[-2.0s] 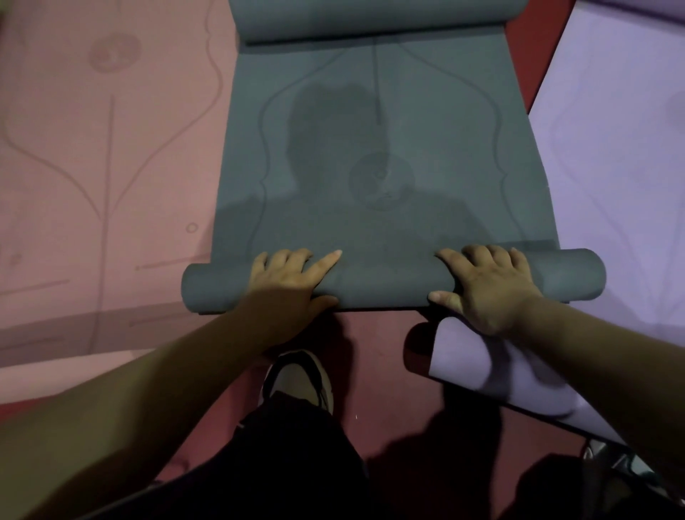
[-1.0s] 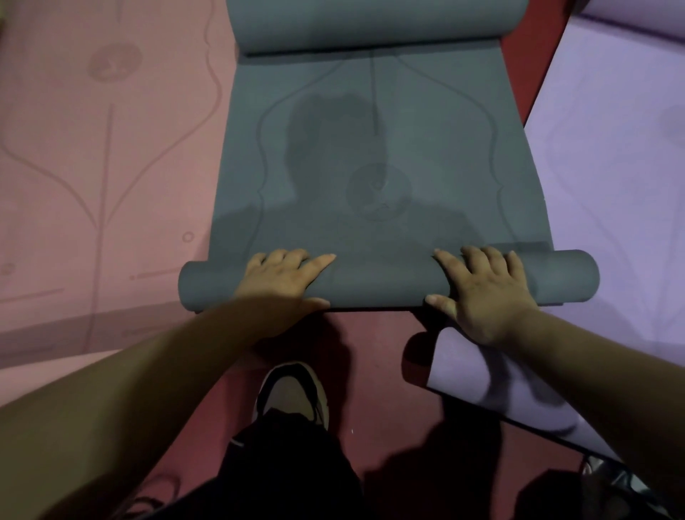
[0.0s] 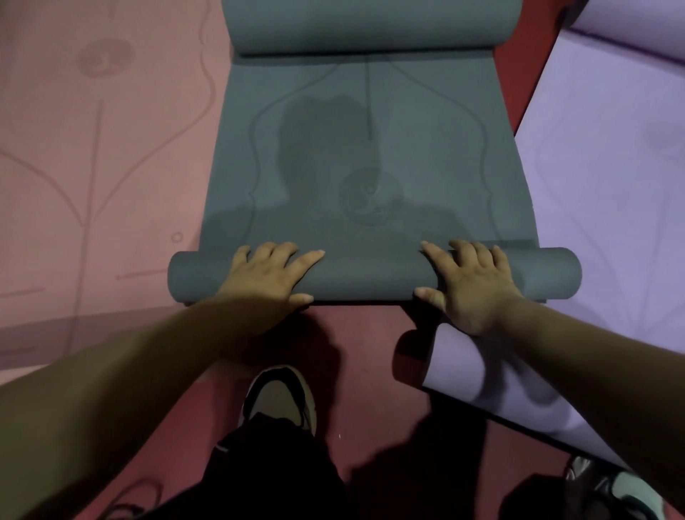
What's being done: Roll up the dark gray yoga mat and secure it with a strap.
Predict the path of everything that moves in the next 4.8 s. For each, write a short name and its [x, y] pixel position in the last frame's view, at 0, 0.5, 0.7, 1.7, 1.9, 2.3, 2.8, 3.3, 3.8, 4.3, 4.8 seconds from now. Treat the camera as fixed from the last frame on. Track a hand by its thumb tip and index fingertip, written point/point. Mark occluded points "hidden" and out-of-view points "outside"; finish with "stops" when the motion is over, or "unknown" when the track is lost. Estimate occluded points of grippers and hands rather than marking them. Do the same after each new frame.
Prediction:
dark gray yoga mat: [369, 182] [371, 180] [375, 177] [375, 163] [374, 159] [382, 183] [375, 226] [373, 225] [372, 220] stops
left hand: [314, 293]/[317, 244] [314, 293]/[317, 238] [312, 279]/[318, 231] [302, 285]/[308, 225] [301, 274]/[306, 218] [273, 317]/[294, 250] [276, 378]/[302, 313] [300, 378]/[309, 322] [305, 366]/[308, 311] [305, 359]/[309, 302] [306, 354]/[311, 295]
right hand: [418, 286]/[427, 242] [417, 277]/[425, 235] [415, 280]/[423, 236] [407, 282]/[416, 227] [410, 271]/[417, 222] [426, 309]/[426, 246] [403, 383]/[411, 325] [403, 369]/[406, 318] [392, 355]/[400, 306] stops

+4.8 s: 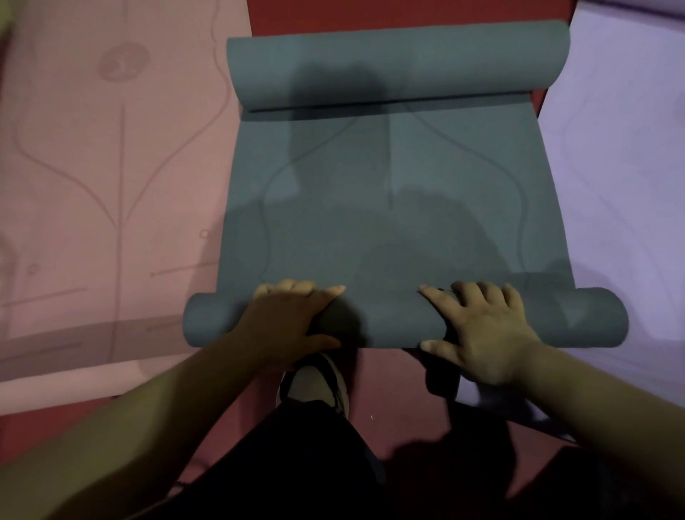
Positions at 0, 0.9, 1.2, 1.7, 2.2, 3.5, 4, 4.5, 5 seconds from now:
dark gray yoga mat: [396, 202] [397, 198] [399, 196] [398, 192] [398, 190] [398, 182] stops
left hand: [338, 340]/[338, 284] [338, 334]/[334, 278] [339, 330]/[336, 275] [338, 328]/[333, 271] [336, 322]/[331, 264] [330, 314]/[327, 251] [331, 305]/[328, 245] [330, 292]/[325, 241] [330, 289]/[324, 236]
right hand: [420, 341]/[424, 290] [420, 326]/[426, 279] [424, 321]/[427, 268] [423, 317]/[426, 264] [422, 308]/[428, 262] [419, 294]/[425, 244] [418, 290]/[428, 243] [416, 285]/[428, 240] [415, 276]/[426, 228]

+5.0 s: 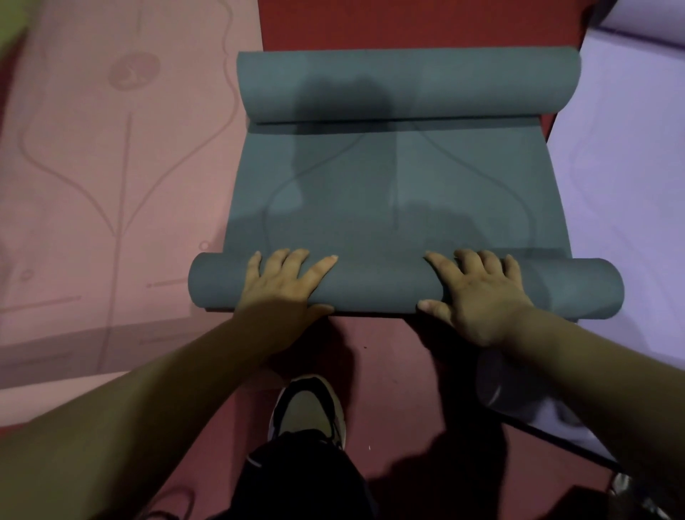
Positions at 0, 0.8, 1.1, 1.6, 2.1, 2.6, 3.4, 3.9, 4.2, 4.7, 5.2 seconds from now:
dark gray yoga mat: [402, 197] [404, 192] [404, 190] [405, 185] [405, 181] [406, 179] [406, 171] [406, 168] [408, 167] [408, 168] [407, 213]
left hand: [329, 308]/[326, 254] [332, 290]/[326, 238] [329, 300]/[320, 243] [332, 281]/[324, 223] [329, 270]/[325, 218] [327, 267]/[325, 214] [327, 260]/[322, 204] [327, 252]/[324, 201] [337, 264]/[330, 202] [336, 263]/[333, 197] [329, 318]/[325, 259]
right hand: [418, 300]/[430, 250] [421, 293]/[432, 244] [420, 289]/[430, 239] [418, 280]/[430, 232] [419, 273]/[430, 224] [419, 270]/[431, 218] [418, 257]/[430, 208] [421, 258]/[429, 204] [420, 250]/[428, 200] [420, 256]/[426, 206] [433, 307]/[430, 250]

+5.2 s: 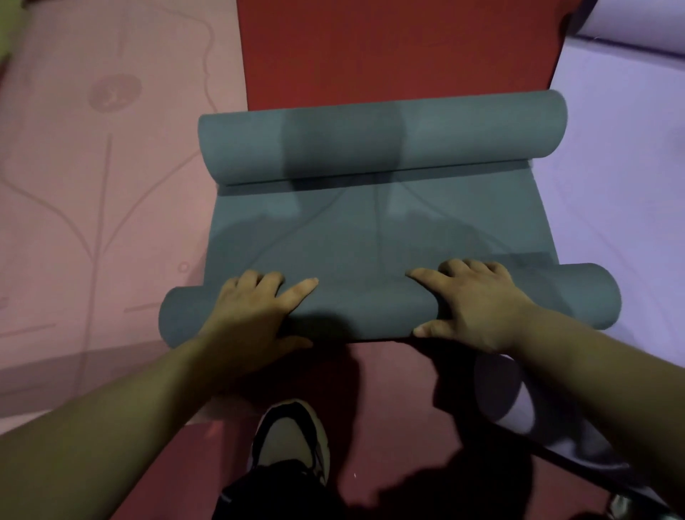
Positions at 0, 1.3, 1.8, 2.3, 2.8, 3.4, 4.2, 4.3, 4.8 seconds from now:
dark gray yoga mat: [385, 231] [371, 265] [373, 260] [372, 255] [370, 251] [369, 245] [369, 240] [369, 237] [370, 234]
left hand: [308, 342]/[304, 279] [313, 376]/[314, 309] [313, 373]/[311, 305] [314, 361]/[308, 296] [314, 349]/[309, 285] [315, 340]/[310, 277] [320, 328]/[313, 270] [319, 321]/[313, 260] [319, 315]/[313, 254]
right hand: [413, 328]/[410, 267] [393, 367]/[398, 293] [391, 351]/[396, 284] [389, 340]/[399, 277] [391, 333]/[401, 269] [390, 322]/[402, 261] [388, 313]/[403, 251] [388, 312]/[403, 251] [387, 299]/[402, 242]

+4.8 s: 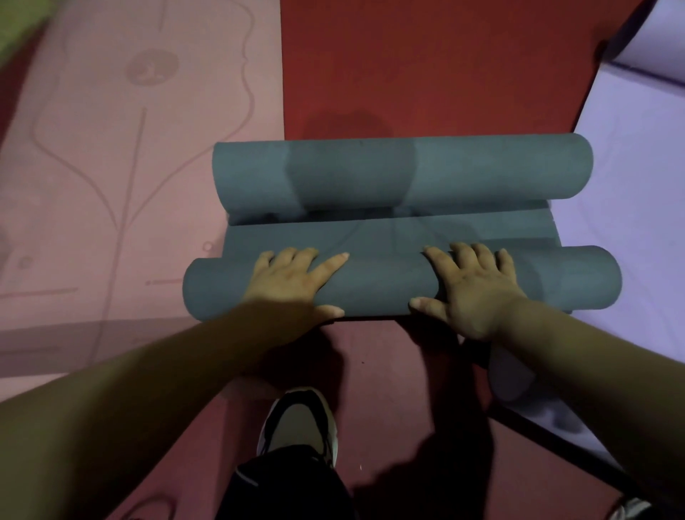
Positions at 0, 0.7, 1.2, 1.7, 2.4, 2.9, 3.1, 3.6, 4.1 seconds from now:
dark gray yoga mat: [400, 233] [401, 226] [401, 224] [401, 221] [401, 221] [401, 292] [400, 290] [397, 281] [397, 273]
left hand: [343, 306]/[342, 246] [346, 292]/[342, 234] [347, 291]/[342, 230] [349, 293]/[345, 225] [344, 292]/[344, 223] [335, 374]/[333, 299] [336, 372]/[334, 296] [342, 363]/[340, 290] [342, 356]/[336, 281]
right hand: [412, 298]/[429, 245] [413, 290]/[430, 237] [415, 284]/[429, 232] [412, 277]/[429, 227] [414, 284]/[420, 230] [418, 364]/[413, 292] [410, 358]/[415, 287] [407, 339]/[415, 271] [402, 330]/[406, 264]

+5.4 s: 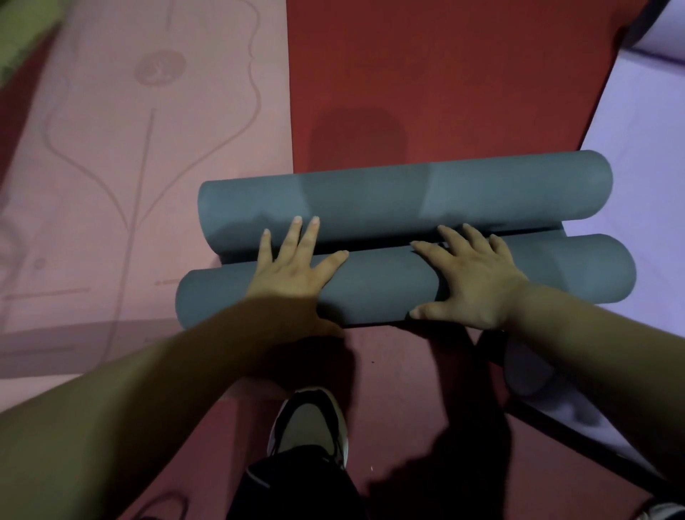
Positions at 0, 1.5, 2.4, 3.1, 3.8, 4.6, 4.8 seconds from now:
dark gray yoga mat: [406, 249] [402, 223] [403, 286] [401, 272] [400, 262] [397, 251] [396, 249]
left hand: [343, 333]/[342, 245] [339, 296]/[337, 223] [337, 378]/[333, 292] [345, 361]/[335, 277] [342, 348]/[335, 264] [340, 340]/[330, 252] [344, 323]/[334, 241]
right hand: [413, 310]/[414, 236] [413, 293]/[414, 218] [418, 365]/[423, 276] [416, 348]/[418, 267] [415, 335]/[417, 254] [412, 315]/[413, 237] [413, 318]/[418, 230]

